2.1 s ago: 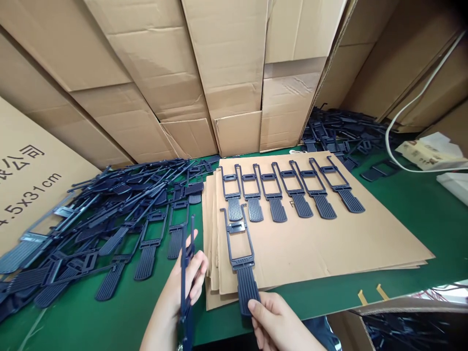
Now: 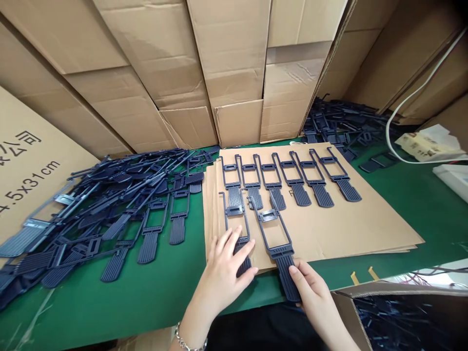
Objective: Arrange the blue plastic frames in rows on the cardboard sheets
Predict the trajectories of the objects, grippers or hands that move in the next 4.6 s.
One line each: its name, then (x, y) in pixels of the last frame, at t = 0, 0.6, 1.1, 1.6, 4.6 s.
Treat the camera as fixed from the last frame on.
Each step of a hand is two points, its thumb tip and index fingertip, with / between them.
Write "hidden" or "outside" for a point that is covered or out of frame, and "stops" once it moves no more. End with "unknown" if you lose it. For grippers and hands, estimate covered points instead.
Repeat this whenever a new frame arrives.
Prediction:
blue plastic frame with ribbed paddle: (280, 250) (269, 245) (266, 240) stops
right hand: (288, 265)/(282, 271) (274, 264)/(270, 259) (267, 283)/(277, 247) (279, 280)/(276, 265) (312, 279)/(310, 272)

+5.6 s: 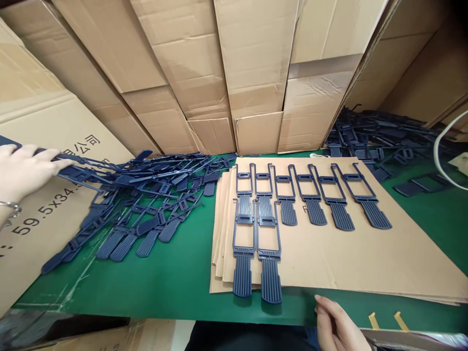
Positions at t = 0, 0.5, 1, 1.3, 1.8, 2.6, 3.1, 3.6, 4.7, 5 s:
bunch of blue plastic frames: hidden hidden (85, 143) (128, 134) (166, 163) (158, 169) stops
blue plastic frame with ribbed paddle: hidden hidden hidden hidden hidden (168, 214) (159, 200) (156, 194) (184, 223) (202, 241)
blue plastic frame with ribbed paddle: hidden hidden hidden hidden hidden (153, 214) (150, 202) (148, 196) (172, 229) (188, 252)
right hand: (321, 309)/(316, 299) (320, 307)/(316, 296) (319, 306)/(315, 296) (319, 306)/(313, 296) (316, 301)/(307, 291) (318, 304)/(311, 295) (319, 305)/(310, 296) (318, 305)/(309, 296) (314, 301)/(312, 289) (309, 303)/(303, 284)

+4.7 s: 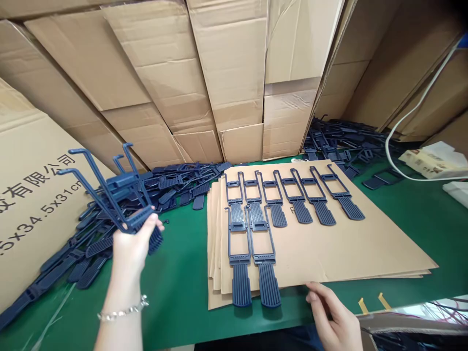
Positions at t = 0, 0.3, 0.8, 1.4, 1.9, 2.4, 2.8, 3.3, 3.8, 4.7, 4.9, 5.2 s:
blue plastic frame with ribbed paddle: (179, 239) (199, 254) (263, 257) (311, 252) (313, 268) (329, 277) (301, 255) (289, 243) (278, 240) (300, 263) (300, 261) (297, 260)
blue plastic frame with ribbed paddle: (166, 247) (186, 267) (243, 293) (191, 259) (199, 257) (226, 314) (233, 288) (235, 284) (232, 286) (203, 215) stops
right hand: (313, 298)/(309, 287) (307, 299)/(299, 281) (262, 288)/(256, 254) (311, 260)/(310, 246) (306, 279)/(321, 253) (324, 290)/(305, 247) (297, 271)/(283, 234) (284, 261)/(277, 232) (280, 260)/(270, 240) (295, 274)/(313, 250) (296, 270)/(310, 248) (293, 269)/(307, 247)

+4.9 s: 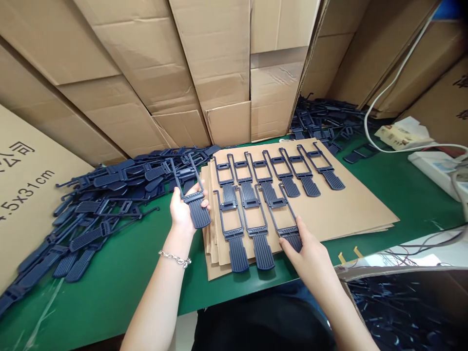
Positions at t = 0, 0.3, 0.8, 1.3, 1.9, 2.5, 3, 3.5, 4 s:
blue plastic frame with ribbed paddle: (194, 196) (195, 197) (198, 199) (198, 200) (200, 199) (202, 201) (219, 193) (311, 205) (318, 231)
left hand: (177, 188)/(203, 182) (177, 189)/(204, 183) (183, 189)/(208, 185) (183, 190)/(208, 185) (186, 189)/(211, 186) (188, 190)/(213, 187) (219, 185)/(228, 179) (267, 213)/(263, 188) (162, 240)/(160, 235)
right hand: (285, 237)/(297, 218) (283, 237)/(294, 218) (286, 238)/(298, 219) (284, 242)/(296, 223) (286, 241)/(297, 220) (280, 236)/(290, 217) (278, 223)/(287, 205) (314, 219)/(308, 215) (325, 241)/(324, 238)

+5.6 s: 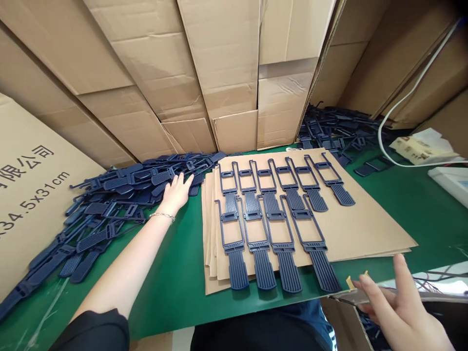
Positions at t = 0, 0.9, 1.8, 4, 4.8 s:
bunch of blue plastic frames: (82, 244) (82, 244) (82, 244) (76, 227) hidden
left hand: (184, 191)/(191, 175) (183, 176)/(188, 162) (193, 185)/(184, 166) (79, 244)/(55, 229) unknown

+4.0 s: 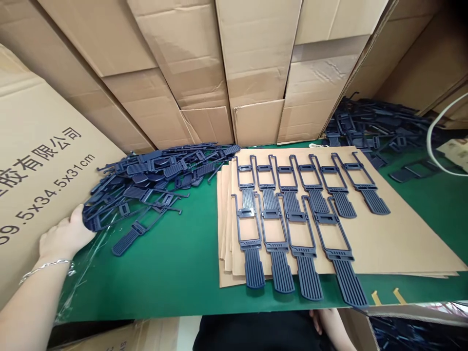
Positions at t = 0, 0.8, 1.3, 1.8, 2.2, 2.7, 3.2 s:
bunch of blue plastic frames: (99, 207) hidden hidden (132, 184) (210, 181) (200, 181) (197, 185)
blue plastic frame with ribbed paddle: hidden hidden hidden (180, 229) (249, 234) (245, 237) (243, 209)
right hand: (311, 295)/(312, 315) (313, 294)/(313, 313) (305, 306)/(307, 319) unknown

